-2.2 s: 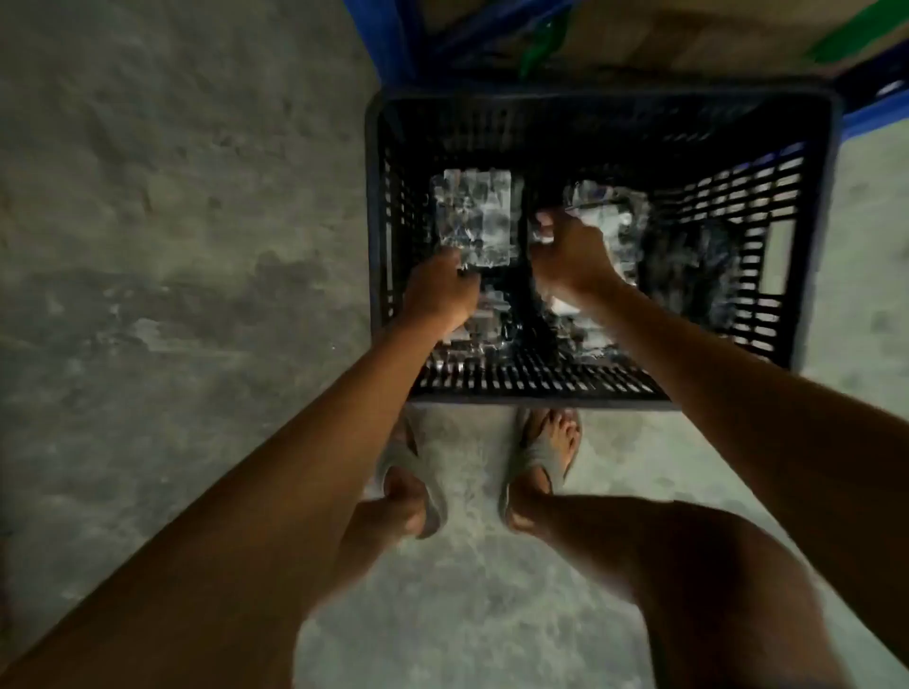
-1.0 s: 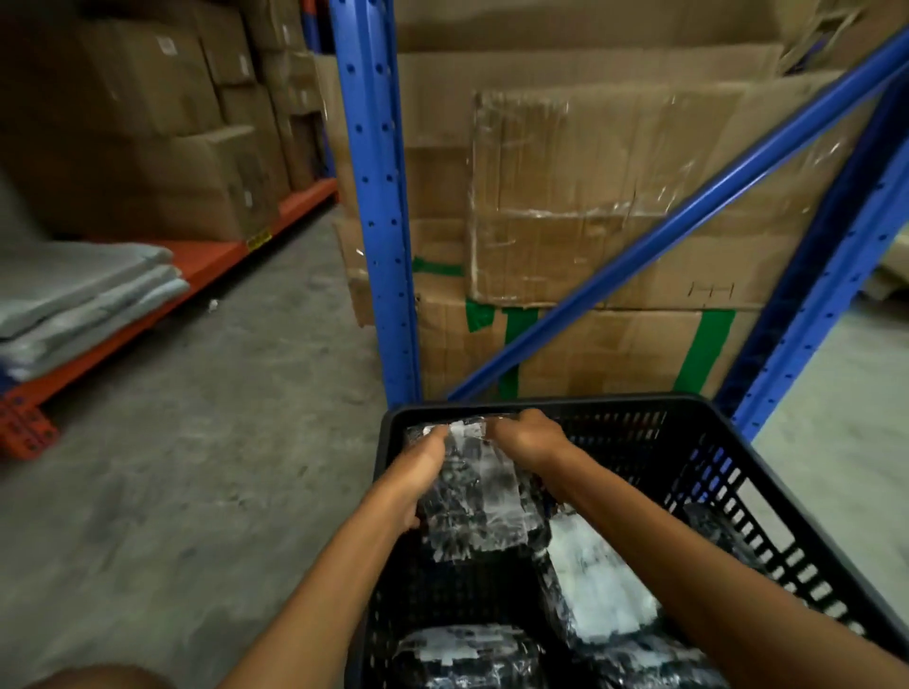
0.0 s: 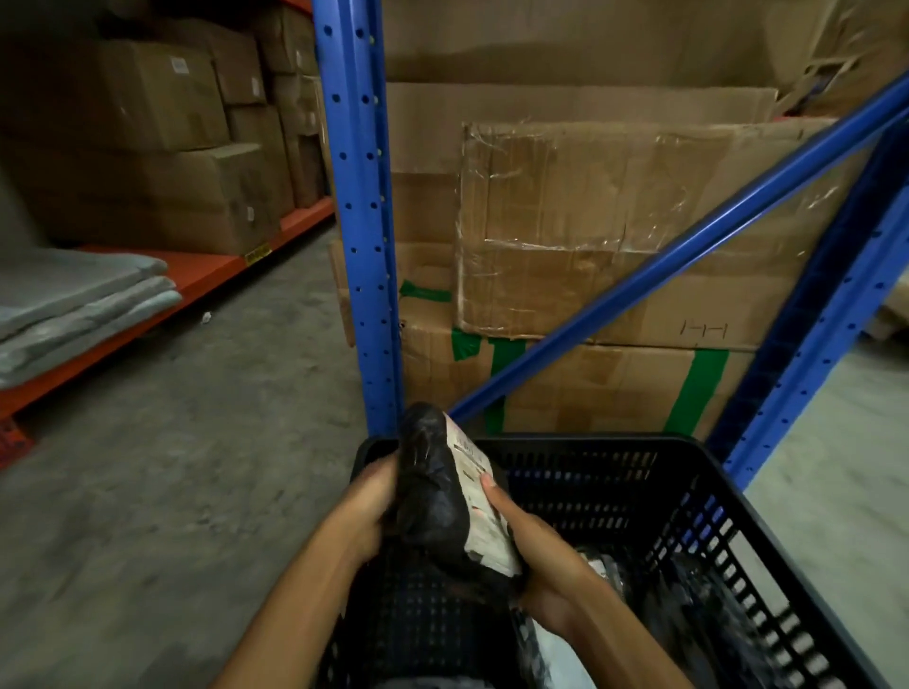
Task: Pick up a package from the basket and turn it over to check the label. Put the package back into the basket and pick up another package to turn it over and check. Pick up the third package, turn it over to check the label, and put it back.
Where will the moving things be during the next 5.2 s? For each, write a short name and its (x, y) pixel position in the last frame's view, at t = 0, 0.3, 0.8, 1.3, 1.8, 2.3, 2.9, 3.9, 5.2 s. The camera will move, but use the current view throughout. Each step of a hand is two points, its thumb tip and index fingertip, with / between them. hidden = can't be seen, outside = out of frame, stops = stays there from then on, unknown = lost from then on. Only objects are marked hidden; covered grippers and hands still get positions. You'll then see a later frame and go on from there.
black wrapped package with white label: (452, 500) (468, 563) (438, 583) (447, 606) (447, 606) (447, 606) (447, 606) hidden hidden
shiny black package with white label: (571, 646) (571, 646) (571, 646) (571, 646) (572, 628) (531, 531) (450, 508) (455, 571) (432, 609)
left hand: (402, 453)/(423, 470) (446, 522)/(451, 528) (422, 568)/(414, 553) (432, 554)/(418, 541) (542, 597)/(510, 599) (490, 482)/(511, 532) (460, 490)/(511, 517) (426, 563)/(421, 555) outside/(421, 682)
right hand: (473, 485)/(452, 504) (482, 546)/(484, 543) (463, 578)/(482, 572) (475, 545)/(472, 554) (599, 601)/(599, 613) (585, 513)/(564, 508) (455, 515)/(481, 391) (457, 581)/(471, 571) outside/(469, 656)

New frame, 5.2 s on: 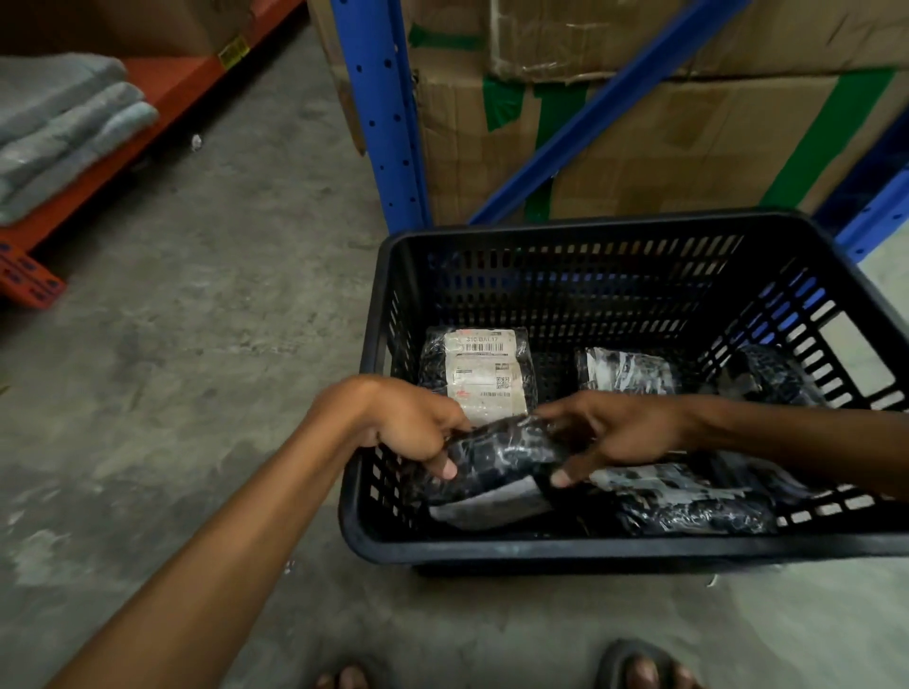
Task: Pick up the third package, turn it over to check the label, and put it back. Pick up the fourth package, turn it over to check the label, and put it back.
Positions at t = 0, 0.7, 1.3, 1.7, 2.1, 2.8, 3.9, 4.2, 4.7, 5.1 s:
black package with large white label: (493, 472) (552, 339) (520, 374) (548, 322) (522, 323) (482, 356) (463, 356) stops
black package with stained label: (625, 376) (625, 376) (625, 376) (625, 376) (625, 376) (625, 376) (661, 381) (690, 351) (709, 247) (647, 292)
left hand: (448, 476)/(468, 461) (526, 317)/(505, 310) (523, 359)/(500, 294) (557, 282)/(461, 236) (478, 287)/(456, 311) (476, 321)/(408, 299) (614, 373)/(589, 376) (634, 313)/(583, 328) unknown
right hand: (554, 483)/(515, 440) (597, 274)/(560, 310) (547, 377)/(525, 203) (574, 339)/(573, 280) (567, 319)/(548, 330) (496, 359)/(534, 321) (643, 354)/(632, 361) (674, 318)/(668, 333) (677, 246)/(702, 151) (655, 274)/(589, 317)

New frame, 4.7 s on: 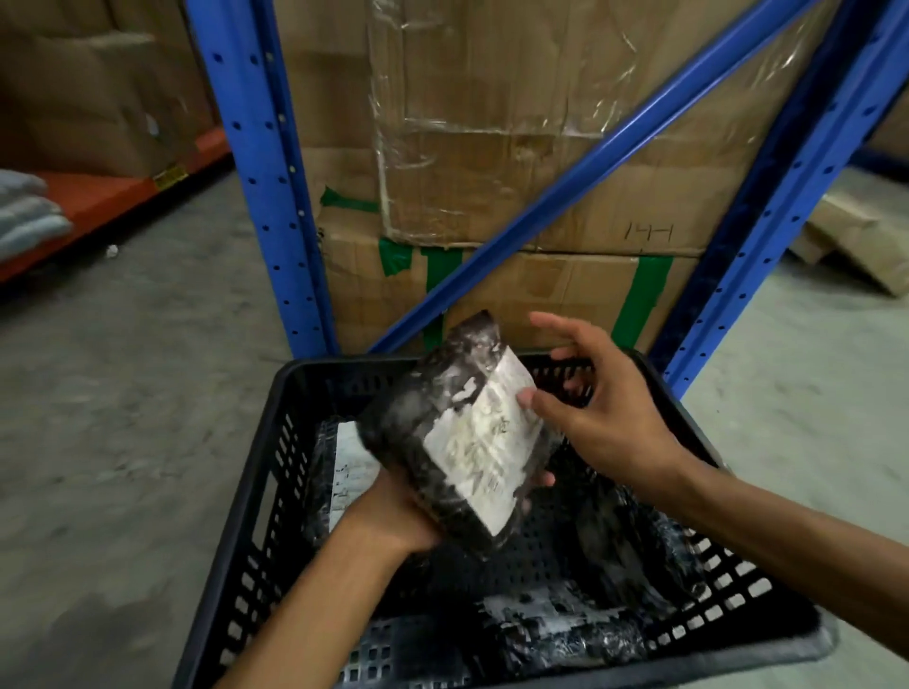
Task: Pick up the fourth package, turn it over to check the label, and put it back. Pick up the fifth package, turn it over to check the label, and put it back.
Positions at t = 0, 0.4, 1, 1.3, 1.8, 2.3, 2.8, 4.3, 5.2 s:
black package with stained label: (462, 433) (455, 448) (517, 475) (518, 458) (535, 465) (520, 418) (550, 436) (509, 517) hidden
black package with peeling white label: (561, 629) (561, 629) (561, 629) (561, 629) (561, 629) (561, 629) (561, 629) (560, 628) (537, 507)
right hand: (517, 389)/(529, 317) (508, 410)/(460, 446) (546, 447)/(559, 455) (530, 466)/(559, 426) (551, 457)/(558, 429) (594, 364)/(557, 395) (564, 427)/(553, 426) (638, 662)/(570, 611) (552, 486)/(556, 469)

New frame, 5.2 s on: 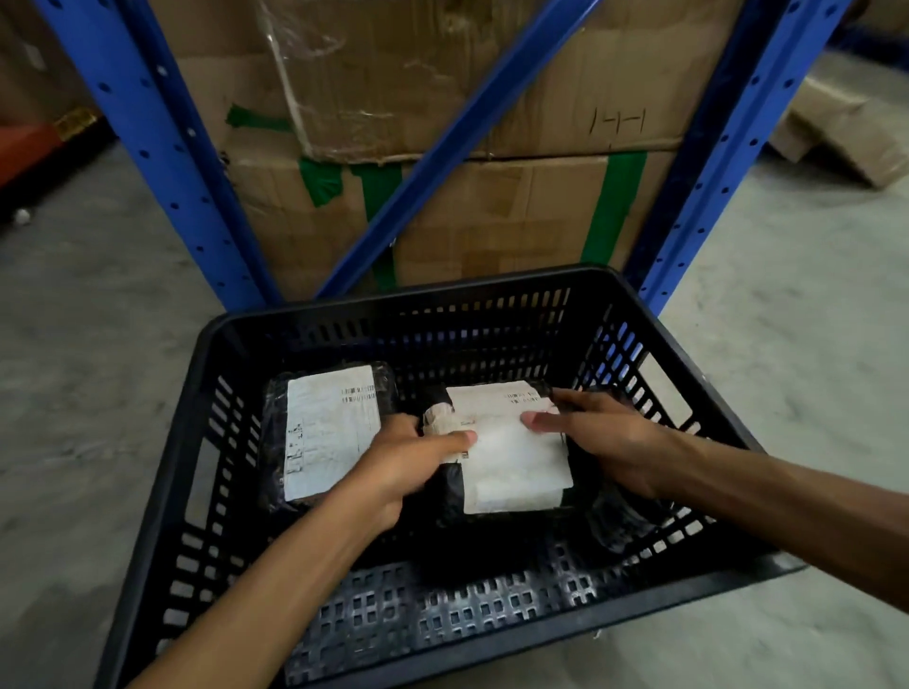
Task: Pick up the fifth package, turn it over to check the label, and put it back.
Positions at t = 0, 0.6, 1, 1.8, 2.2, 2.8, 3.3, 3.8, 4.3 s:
black package with peeling white label: (504, 448) (492, 431) (487, 434) (495, 482) stops
black package with QR code label: (625, 497) (625, 497) (625, 497) (642, 456) (588, 388) (463, 383) (526, 370) (516, 393) (478, 397)
left hand: (473, 428)/(458, 430) (465, 429)/(439, 418) (481, 448)/(423, 389) (661, 527)/(623, 505) (485, 366)/(497, 375) (388, 300)/(434, 346) (433, 268)/(429, 307) (466, 394)/(463, 415) (450, 415)/(422, 407)
right hand: (523, 422)/(528, 404) (508, 414)/(513, 385) (511, 407)/(506, 357) (598, 417)/(580, 415) (556, 250)/(554, 294) (535, 322)/(532, 326) (555, 321)/(550, 292) (546, 362)/(537, 355) (504, 384)/(512, 366)

